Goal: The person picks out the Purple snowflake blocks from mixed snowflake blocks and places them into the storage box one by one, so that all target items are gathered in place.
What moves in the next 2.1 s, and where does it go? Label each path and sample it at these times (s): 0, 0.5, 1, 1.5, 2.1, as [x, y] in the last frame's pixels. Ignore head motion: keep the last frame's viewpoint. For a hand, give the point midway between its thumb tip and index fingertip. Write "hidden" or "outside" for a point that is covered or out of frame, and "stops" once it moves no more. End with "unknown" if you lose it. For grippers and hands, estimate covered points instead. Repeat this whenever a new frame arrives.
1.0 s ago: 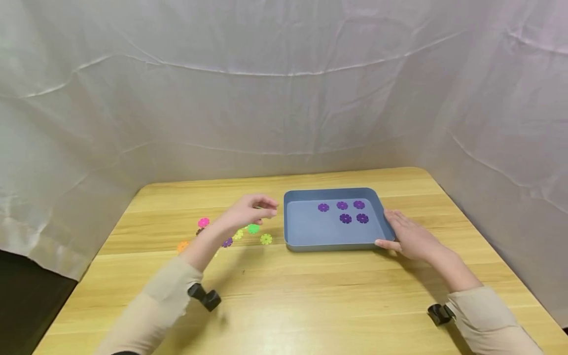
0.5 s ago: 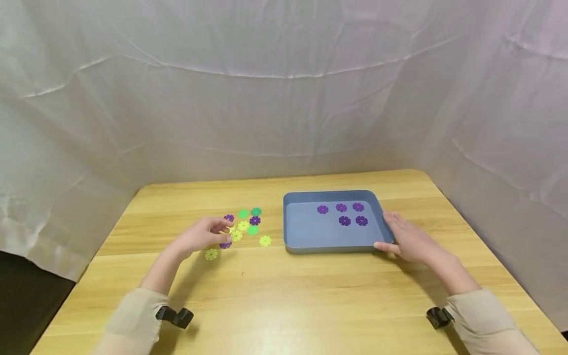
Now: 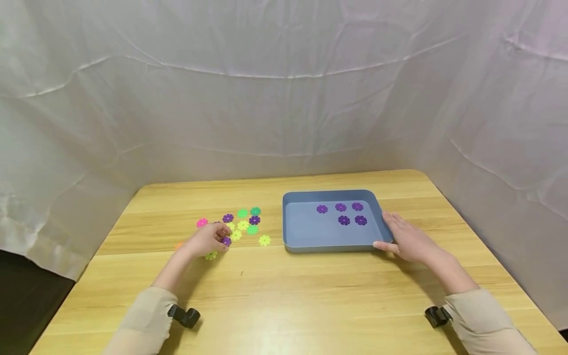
purple snowflake block: [226, 242] [225, 242] [229, 238] [257, 220] hidden
left hand: [232, 241] [227, 242] [228, 236] [256, 219] unknown

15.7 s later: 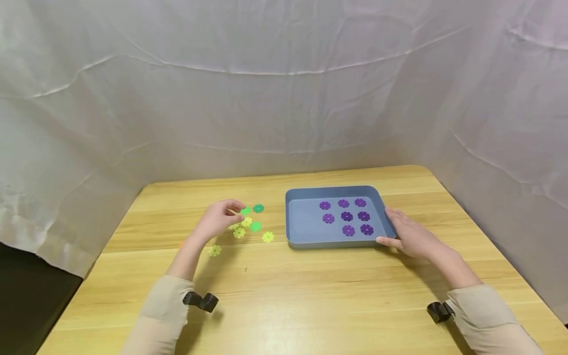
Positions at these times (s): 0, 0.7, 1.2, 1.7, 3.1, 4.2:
purple snowflake block: hidden [220, 222] [220, 221] [222, 223] [315, 218] hidden
left hand: [246, 213] [225, 221] [223, 221] [224, 219] [314, 216] unknown

